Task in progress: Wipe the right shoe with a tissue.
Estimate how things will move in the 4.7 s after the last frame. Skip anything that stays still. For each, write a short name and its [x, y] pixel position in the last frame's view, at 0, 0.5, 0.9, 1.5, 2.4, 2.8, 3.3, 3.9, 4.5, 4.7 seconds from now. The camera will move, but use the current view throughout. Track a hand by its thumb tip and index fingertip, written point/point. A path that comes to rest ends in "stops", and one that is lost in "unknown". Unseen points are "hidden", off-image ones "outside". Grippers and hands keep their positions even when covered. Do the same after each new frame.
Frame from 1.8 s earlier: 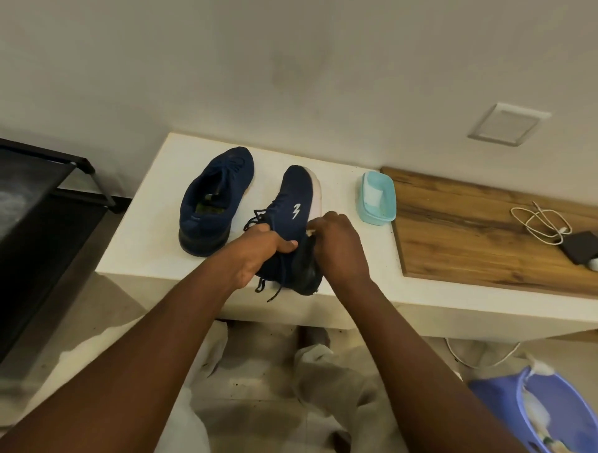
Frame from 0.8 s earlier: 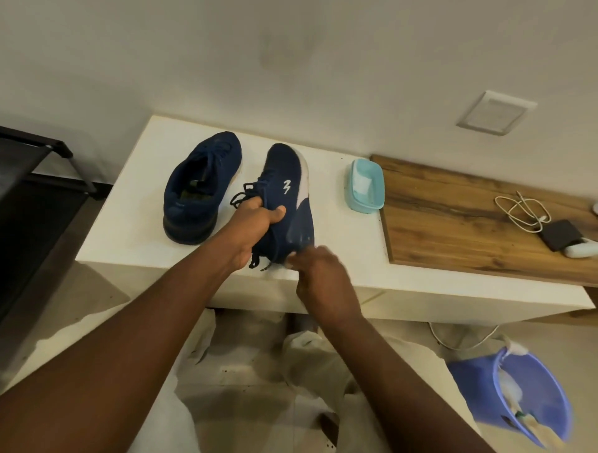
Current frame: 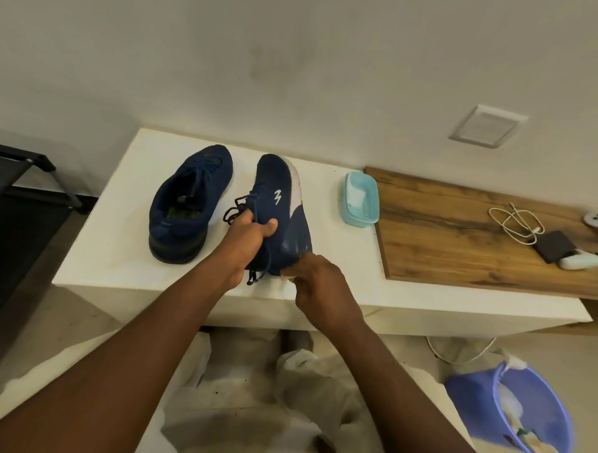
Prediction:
navy sneaker with white logo: [278, 213] [275, 216] [277, 215] [281, 215] [285, 210] [288, 209] [296, 197] [309, 192] [319, 189] [314, 181]
small white tissue: [288, 276] [296, 233] [293, 262] [300, 246] [308, 258] [315, 224] [339, 224] [343, 212] [358, 143] [346, 167]
left hand: [273, 222]/[272, 210] [274, 224]/[271, 213] [271, 226]/[270, 214] [277, 222]/[274, 212] [292, 223]/[295, 223] [293, 204]/[293, 215] [320, 204]/[305, 192] [315, 178]/[309, 173] [325, 171]/[318, 166] [313, 156]/[311, 162]
right hand: [300, 279]/[281, 269] [303, 239]/[294, 226] [302, 269]/[290, 258] [307, 267]/[296, 250] [318, 263]/[305, 253] [312, 250]/[312, 232] [341, 230]/[344, 217] [334, 245]/[333, 219] [365, 172]/[357, 150] [339, 200]/[334, 173]

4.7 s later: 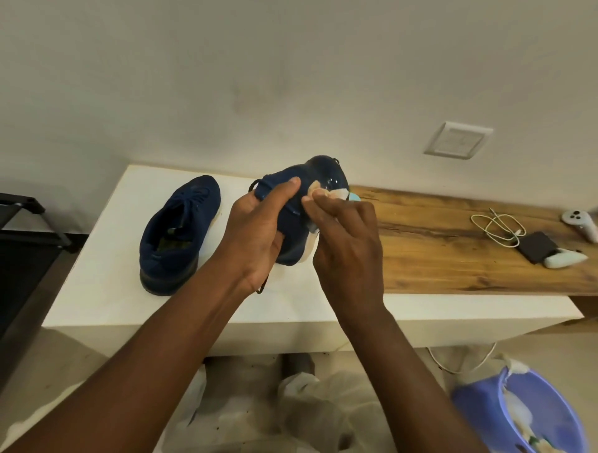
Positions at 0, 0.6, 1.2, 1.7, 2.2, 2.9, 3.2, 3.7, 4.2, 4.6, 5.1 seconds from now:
navy sneaker with white logo: [295, 205] [285, 205] [268, 254] [260, 259] [261, 260] [262, 261] [267, 260] [267, 261] stops
small white tissue: [322, 191] [304, 167] [274, 180] [277, 212] [283, 219] [274, 230] [294, 272] [305, 241] [293, 248] [282, 249] [276, 245]
left hand: [292, 183]/[292, 188] [288, 175]/[288, 190] [258, 184]/[268, 193] [235, 185]/[242, 197] [235, 187]/[242, 200] [246, 194]/[251, 204] [244, 196]/[249, 208] [252, 205]/[254, 212] [260, 239]/[254, 220] stops
right hand: [318, 223]/[312, 197] [308, 191]/[303, 173] [286, 199]/[276, 180] [289, 217]/[278, 209] [293, 214]/[282, 214] [286, 234]/[272, 229] [296, 253]/[289, 269] [307, 238]/[309, 223] [292, 247]/[285, 243] [282, 249]/[279, 245] [280, 241]/[275, 239]

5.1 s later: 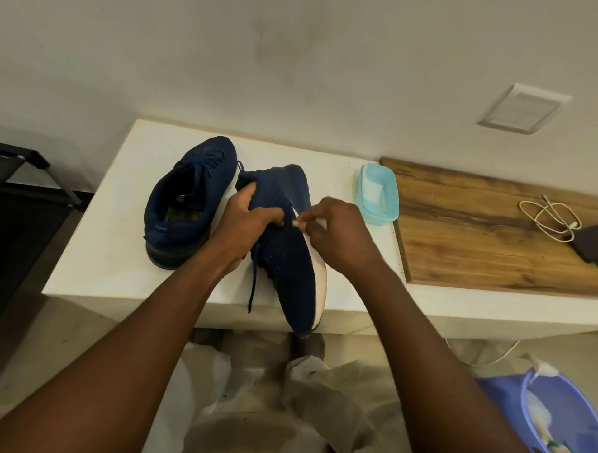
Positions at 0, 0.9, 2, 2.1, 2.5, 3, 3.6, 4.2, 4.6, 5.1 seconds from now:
small white tissue: [299, 223] [310, 233] [309, 224] [309, 231] [296, 226] [298, 246] [309, 241] [306, 225] [308, 229] [303, 228]
left hand: [282, 216]/[279, 193] [278, 218]/[277, 196] [278, 220]/[277, 198] [278, 219]/[276, 198] [278, 219]/[279, 198] [281, 220]/[280, 198] [282, 219]/[281, 200] [287, 217]/[282, 198] [288, 212]/[271, 182] [294, 209]/[266, 174]
right hand: [304, 219]/[297, 216] [312, 227]/[309, 228] [310, 218]/[307, 220] [312, 223]/[308, 225] [299, 226]/[295, 224] [302, 239]/[301, 240] [310, 234]/[304, 236] [307, 221]/[303, 221] [308, 225]/[302, 227] [302, 224]/[297, 223]

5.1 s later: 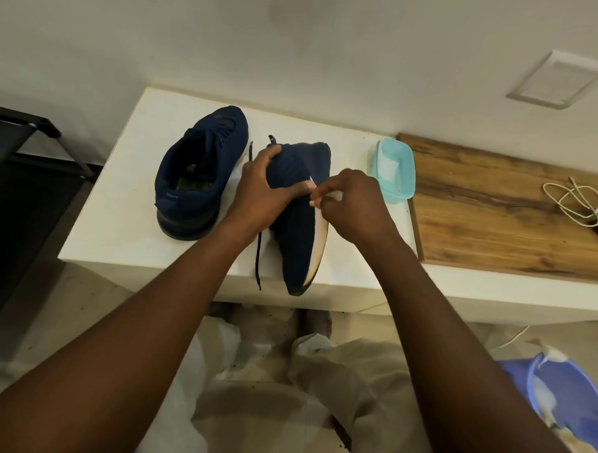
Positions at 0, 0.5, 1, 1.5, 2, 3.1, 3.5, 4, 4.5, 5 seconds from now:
small white tissue: [316, 201] [316, 212] [311, 207] [314, 210] [313, 233] [309, 236] [305, 254] [302, 258] [313, 216] [322, 216]
left hand: [308, 181]/[279, 144] [313, 193]/[286, 154] [318, 183]/[279, 144] [324, 191]/[284, 142] [327, 190]/[284, 143] [325, 190]/[282, 144] [325, 189]/[282, 145] [324, 187]/[281, 144] stops
right hand: [315, 196]/[310, 195] [321, 208]/[313, 204] [315, 203]/[307, 202] [318, 205]/[314, 201] [317, 233]/[313, 225] [315, 239]/[308, 231] [308, 263]/[300, 251] [307, 264]/[298, 254] [318, 217]/[315, 211] [323, 212]/[320, 207]

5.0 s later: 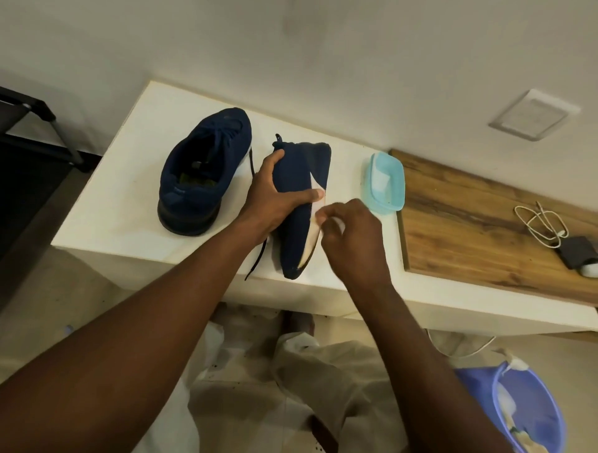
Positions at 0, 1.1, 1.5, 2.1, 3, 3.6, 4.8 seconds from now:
navy sneaker with white logo: [299, 206] [303, 207] [316, 209] [323, 210] [325, 241] [315, 246] [320, 230]
small white tissue: [322, 220] [323, 209] [386, 209] [412, 205] [384, 197] [369, 211] [356, 198]
left hand: [321, 192]/[283, 150] [304, 173]/[285, 162] [324, 192]/[305, 176] [338, 176]/[326, 185] [339, 201]/[333, 204] [344, 203]/[350, 216] [326, 197]/[340, 201]
right hand: [324, 217]/[321, 212] [330, 205]/[323, 199] [393, 179]/[381, 190] [420, 182]/[410, 183] [378, 191]/[378, 188] [371, 214]/[363, 208] [366, 206]/[355, 194]

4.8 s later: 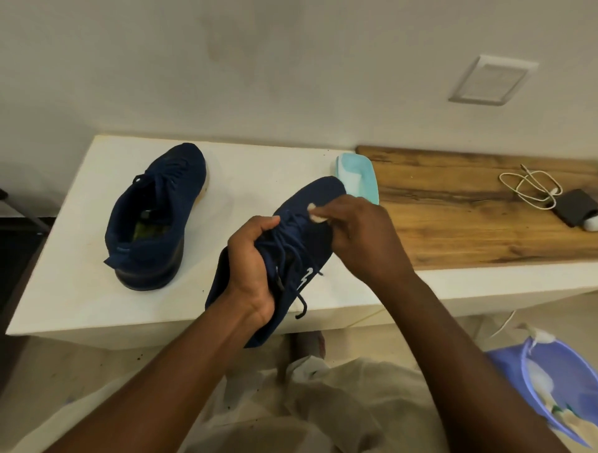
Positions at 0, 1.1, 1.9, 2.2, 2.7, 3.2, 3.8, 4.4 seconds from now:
navy sneaker with white logo: [282, 258] [282, 238] [264, 240] [263, 243] [262, 246] [251, 261] [263, 242] [264, 244]
small white tissue: [316, 213] [328, 194] [333, 183] [315, 202] [309, 213] [297, 226] [300, 234] [295, 222]
left hand: [281, 222]/[297, 222] [289, 207]/[312, 210] [324, 258]/[322, 265] [325, 254]/[319, 263] [313, 258]/[310, 256] [329, 249]/[329, 273] [284, 246]/[277, 222] [259, 225]/[274, 215]
right hand: [328, 219]/[314, 209] [344, 200]/[329, 184] [351, 194]/[336, 179] [335, 209]/[313, 196] [321, 224]/[301, 207] [315, 227]/[292, 218] [304, 239]/[290, 234] [301, 214]/[291, 218]

